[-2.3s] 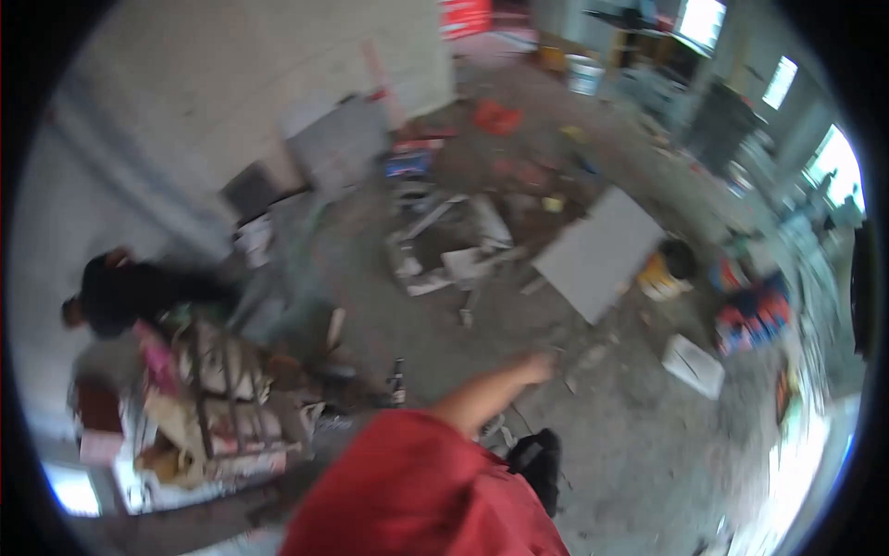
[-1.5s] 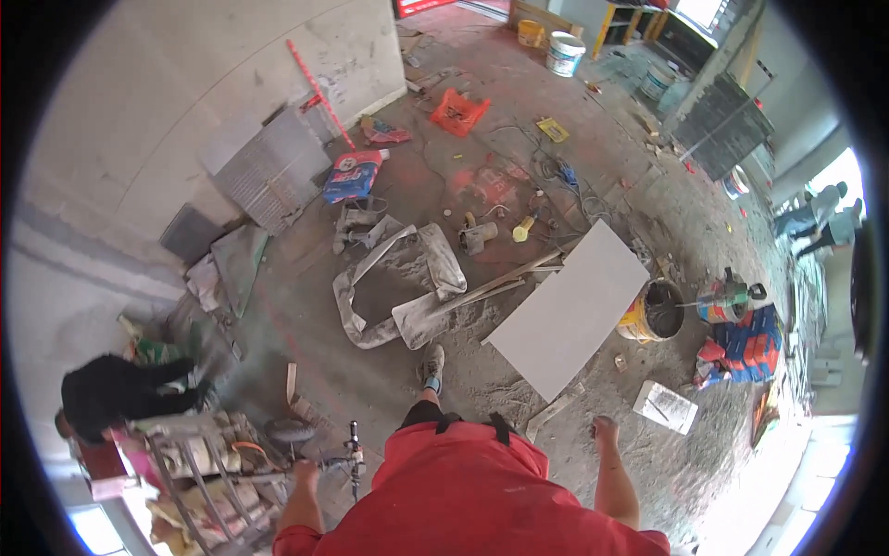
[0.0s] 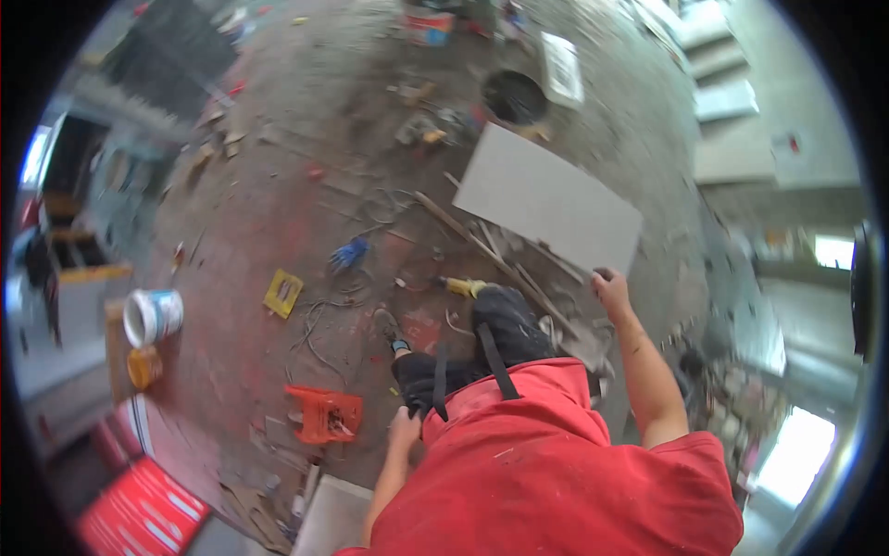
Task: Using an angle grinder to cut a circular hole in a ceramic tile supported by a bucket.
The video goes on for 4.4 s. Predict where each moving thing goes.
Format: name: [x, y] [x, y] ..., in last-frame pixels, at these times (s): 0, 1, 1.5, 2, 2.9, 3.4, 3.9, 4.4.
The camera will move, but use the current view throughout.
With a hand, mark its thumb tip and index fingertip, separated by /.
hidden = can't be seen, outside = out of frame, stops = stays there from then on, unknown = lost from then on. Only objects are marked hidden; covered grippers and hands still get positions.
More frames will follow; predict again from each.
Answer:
yellow angle grinder: [457, 286] [457, 286] [457, 286] [457, 286] [457, 286] [462, 310] [463, 339] [453, 339]
yellow polishing disc: [479, 289] [479, 289] [479, 289] [479, 289] [479, 289] [483, 318] [497, 335] [491, 354]
small dark tape measure: [603, 275] [494, 351] [477, 320] [487, 319] [502, 311] hidden hidden hidden
left hand: [414, 411]/[410, 415] [423, 322]/[419, 313] [477, 298]/[481, 284] [483, 301]/[483, 291] [472, 285]/[475, 274] [472, 315]/[488, 300] [469, 345]/[489, 324] [474, 370]/[493, 353]
right hand: [594, 277]/[591, 281] [489, 347]/[492, 348] [474, 317]/[481, 323] [484, 315]/[487, 317] [496, 304]/[510, 306] [486, 315]/[486, 302] [499, 338]/[494, 321] [500, 377]/[500, 361]

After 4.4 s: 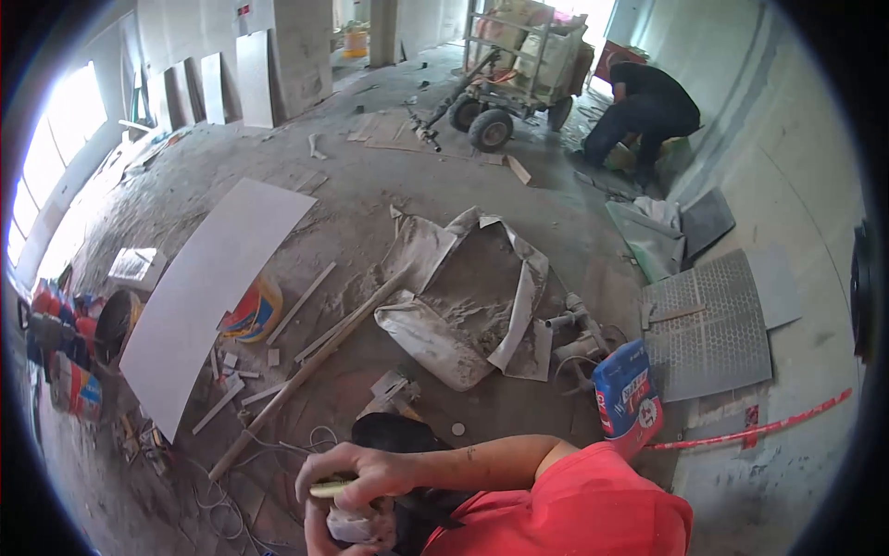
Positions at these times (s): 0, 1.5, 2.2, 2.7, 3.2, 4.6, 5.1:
yellow angle grinder: [361, 525] [305, 512] [300, 532] [281, 530] [337, 503] [429, 530] [431, 532]
yellow polishing disc: [333, 488] [246, 462] [244, 495] [244, 495] hidden hidden hidden
silver and teal hole saw bit: hidden hidden [311, 480] [306, 468] [355, 433] [442, 481] [453, 487]
left hand: [368, 536]/[323, 489] [245, 515]/[259, 479] [250, 543]/[253, 520] [251, 534]/[247, 512] [353, 517]/[332, 480] outside/[430, 526] outside/[436, 528]
right hand: [338, 504]/[304, 492] [355, 484]/[316, 452] [296, 474]/[286, 467] [281, 470]/[280, 465] [326, 429]/[305, 418] [441, 485]/[431, 467] [467, 495]/[443, 484]

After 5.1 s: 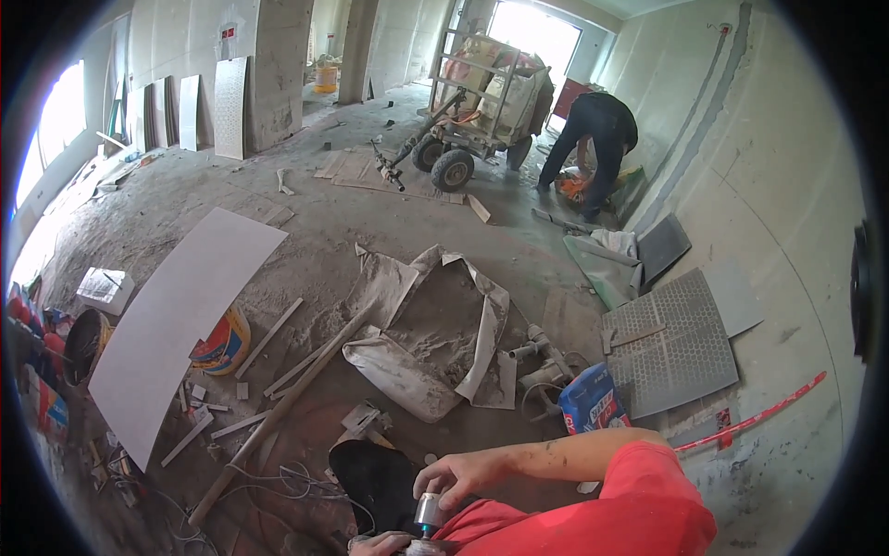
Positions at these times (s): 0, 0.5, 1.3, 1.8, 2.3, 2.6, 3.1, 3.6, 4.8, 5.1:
yellow angle grinder: [414, 548] [397, 555] [393, 550] [397, 554] [392, 547] hidden hidden hidden hidden hidden
silver and teal hole saw bit: [429, 510] [438, 521] [446, 521] [446, 523] [448, 523] [446, 524] [441, 521] [440, 518] stops
left hand: outside/[418, 544] outside/[432, 546] outside/[431, 544] outside/[433, 549] stops
right hand: [445, 511]/[420, 503] [453, 520]/[430, 512] [450, 511]/[443, 509] [450, 513]/[445, 520] [434, 503]/[451, 513] [428, 514]/[436, 519] [444, 511]/[428, 500] [440, 499]/[422, 503] [443, 512]/[435, 507] [450, 533]/[421, 518]

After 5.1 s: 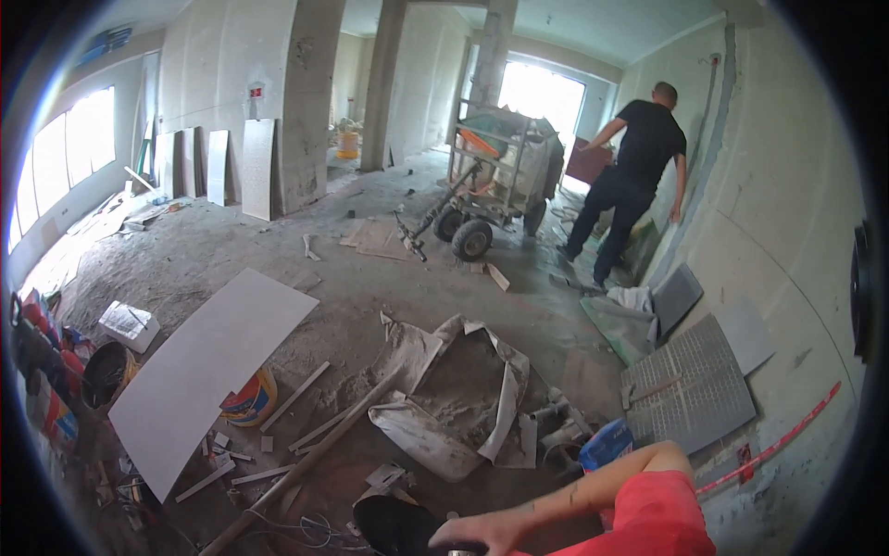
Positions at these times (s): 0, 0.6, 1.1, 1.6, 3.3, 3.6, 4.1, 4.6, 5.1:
yellow angle grinder: hidden outside [271, 503] [229, 464] [228, 384] [255, 385] [301, 368] [326, 379] [344, 393]
silver and teal hole saw bit: [461, 553] [419, 526] [288, 453] [238, 396] [264, 358] [287, 358] [331, 350] [354, 354] [372, 364]
large white ceramic tile: [199, 370] [199, 370] [199, 370] [199, 370] [199, 370] [201, 364] [214, 380] [203, 369] [217, 382]
left hand: outside outside/[380, 538] [284, 515]/[280, 501] [196, 495]/[183, 459] [186, 389]/[193, 400] [222, 364]/[241, 384] [209, 382]/[222, 403] [287, 374]/[301, 397] [163, 387]/[177, 401]
right hand: outside [420, 538]/[404, 525] [305, 501]/[304, 481] [217, 464]/[239, 461] [225, 372]/[245, 384] [252, 373]/[271, 387] [295, 360]/[313, 374] [325, 369]/[338, 382] [342, 383]/[353, 397]

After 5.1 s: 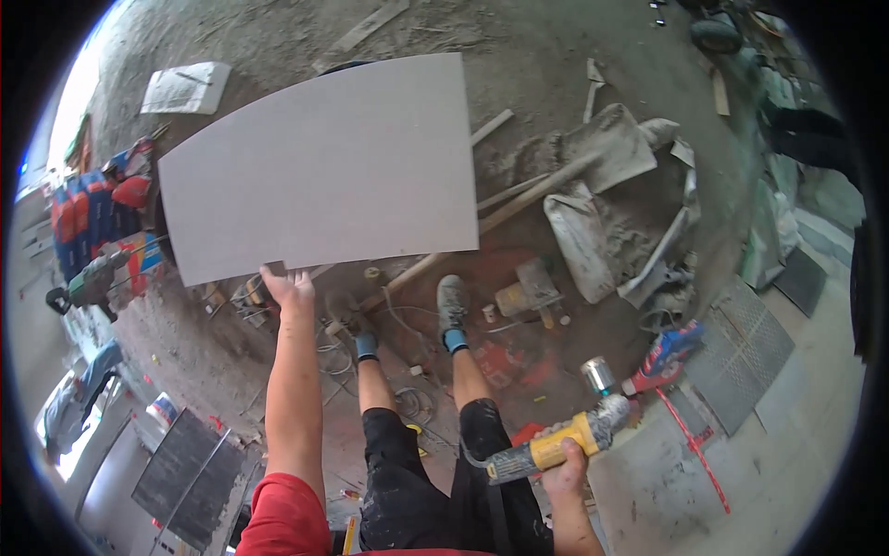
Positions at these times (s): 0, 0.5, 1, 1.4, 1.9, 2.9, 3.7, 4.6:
yellow angle grinder: [561, 443] outside hidden hidden hidden hidden [174, 35] [221, 79]
silver and teal hole saw bit: [599, 375] [744, 521] hidden hidden hidden outside [198, 105] [293, 145]
left hand: [265, 263]/[285, 253] outside [204, 548]/[213, 554] [250, 545]/[257, 546] [373, 530]/[372, 531] [526, 156]/[511, 165] [481, 101]/[478, 89] outside/[241, 11]
right hand: [565, 445]/[565, 426] outside unknown

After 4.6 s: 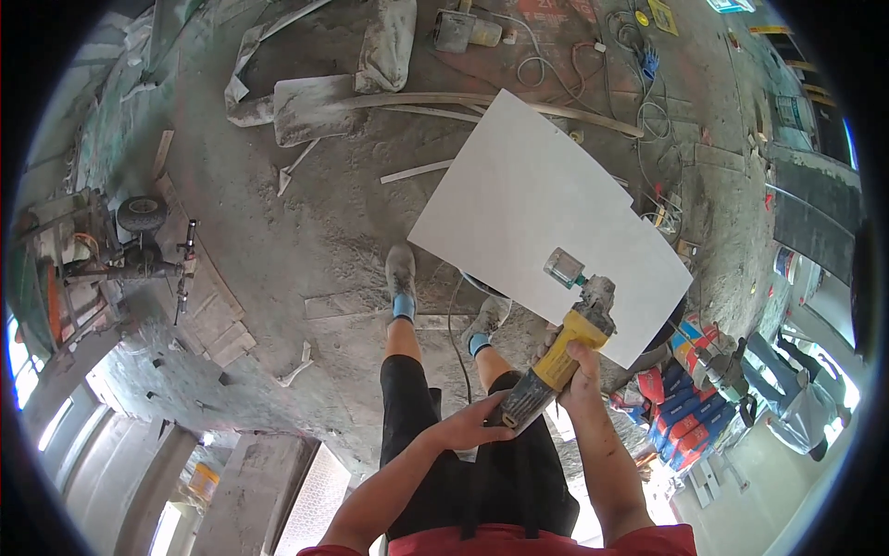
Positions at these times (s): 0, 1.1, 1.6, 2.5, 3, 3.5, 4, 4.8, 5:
yellow angle grinder: [563, 356] [454, 288] [451, 273] stops
silver and teal hole saw bit: [564, 268] [442, 241] [438, 235] stops
left hand: [512, 433]/[514, 394] [465, 301]/[443, 280] [465, 285]/[441, 273] stops
right hand: [572, 344]/[557, 329] [433, 310]/[450, 292] [431, 298]/[455, 278] [433, 293]/[457, 276] [431, 293]/[456, 272] stops

